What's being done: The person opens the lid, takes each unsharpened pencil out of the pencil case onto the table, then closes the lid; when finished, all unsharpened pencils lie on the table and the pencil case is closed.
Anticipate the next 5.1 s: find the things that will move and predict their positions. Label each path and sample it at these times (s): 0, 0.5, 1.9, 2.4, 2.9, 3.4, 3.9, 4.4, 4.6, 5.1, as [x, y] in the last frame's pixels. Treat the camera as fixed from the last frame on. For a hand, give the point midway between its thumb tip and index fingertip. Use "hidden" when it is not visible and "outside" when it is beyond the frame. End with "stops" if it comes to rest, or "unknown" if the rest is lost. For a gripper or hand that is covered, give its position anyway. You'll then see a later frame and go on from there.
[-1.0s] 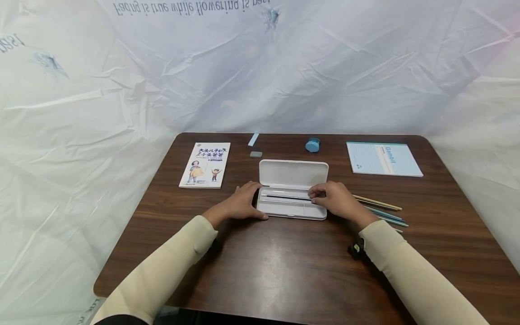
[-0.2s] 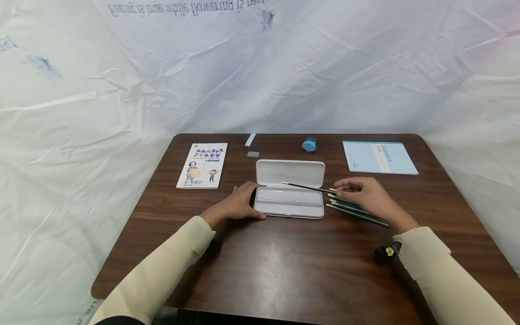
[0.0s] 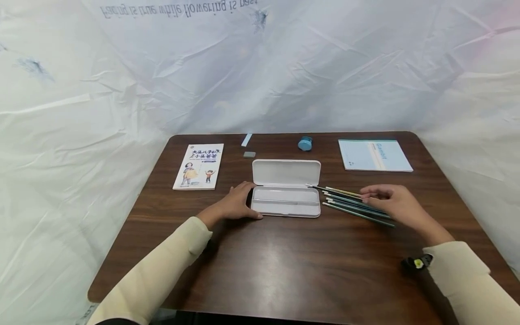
dark unsharpened pencil: [338, 193] [357, 206] hidden hidden hidden hidden hidden hidden hidden hidden
dark unsharpened pencil: [279, 202] [279, 202] [279, 202] [281, 201] [282, 198] [282, 198] [283, 195] [314, 188] [340, 195] [356, 215]
right hand: [365, 197] [389, 215] [308, 198] [307, 198] [306, 199] [306, 199] [306, 197] [341, 194] [366, 204] [387, 225]

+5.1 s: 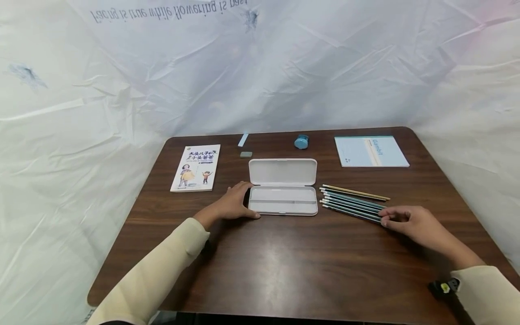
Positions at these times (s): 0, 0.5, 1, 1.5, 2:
right hand: [383, 221] [381, 220] [341, 178] [306, 151] [298, 173]

